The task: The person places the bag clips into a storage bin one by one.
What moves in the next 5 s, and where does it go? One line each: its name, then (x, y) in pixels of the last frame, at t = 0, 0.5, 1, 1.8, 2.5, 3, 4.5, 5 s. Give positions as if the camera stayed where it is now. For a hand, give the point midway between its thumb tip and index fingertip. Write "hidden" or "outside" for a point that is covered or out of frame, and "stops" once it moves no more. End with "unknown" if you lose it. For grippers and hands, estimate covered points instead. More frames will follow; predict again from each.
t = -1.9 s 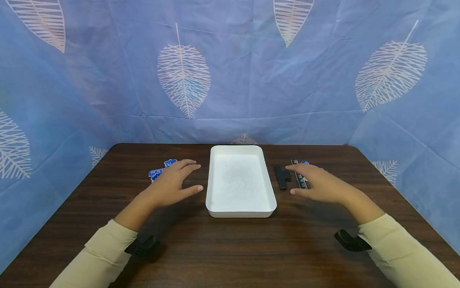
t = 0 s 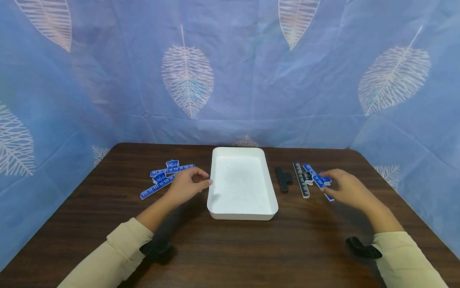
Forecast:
right hand: (326, 183) (329, 181) (331, 178) (327, 177) (323, 177) (321, 178) (327, 176) (321, 175)

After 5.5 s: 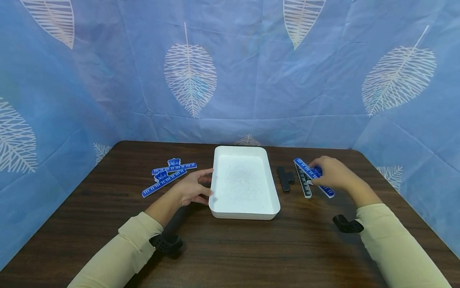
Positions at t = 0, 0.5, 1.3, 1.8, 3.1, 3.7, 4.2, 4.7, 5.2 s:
blue piano-key bag clip: (314, 176) (308, 175) (300, 174) (295, 173) (273, 172) (266, 173) (261, 174) (256, 173) (255, 175)
right hand: (316, 175) (310, 174) (302, 173) (296, 172) (273, 172) (267, 172) (263, 173) (258, 173) (256, 174)

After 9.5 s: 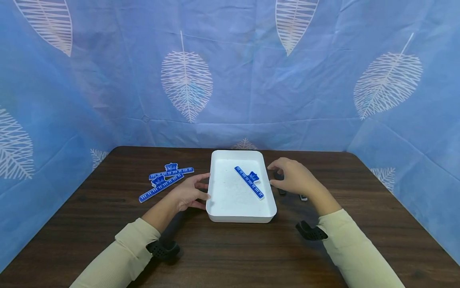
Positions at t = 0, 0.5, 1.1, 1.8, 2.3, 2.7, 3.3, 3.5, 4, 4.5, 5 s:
black piano-key bag clip: (303, 197) (303, 197) (303, 197) (303, 197) (297, 179) (300, 181) (301, 182) (303, 183) (306, 181) (305, 179) (301, 178)
right hand: (276, 176) (291, 175) (302, 176) (306, 177) (304, 179) (305, 181) (306, 182) (307, 181) (309, 180) (307, 178) (302, 177)

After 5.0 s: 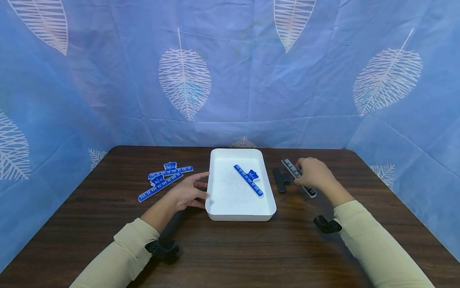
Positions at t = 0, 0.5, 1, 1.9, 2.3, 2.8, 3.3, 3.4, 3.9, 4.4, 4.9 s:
black piano-key bag clip: (299, 177) (294, 175) (285, 174) (271, 173) (266, 172) (256, 171) (249, 172) (247, 172) (240, 175) (236, 177) (235, 178)
right hand: (301, 175) (296, 173) (289, 172) (274, 172) (267, 170) (258, 170) (251, 172) (249, 172) (243, 175) (238, 177) (238, 178)

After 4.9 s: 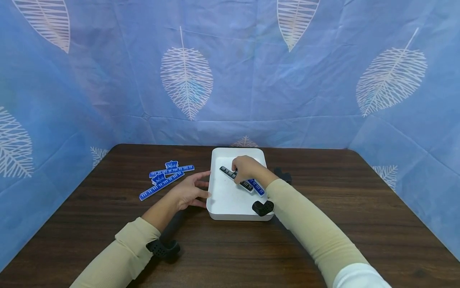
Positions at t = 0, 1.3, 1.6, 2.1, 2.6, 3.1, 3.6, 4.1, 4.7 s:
right hand: (239, 177) (239, 173) (241, 172) (245, 172) (252, 172) (260, 171) (269, 168) (279, 168) (284, 170)

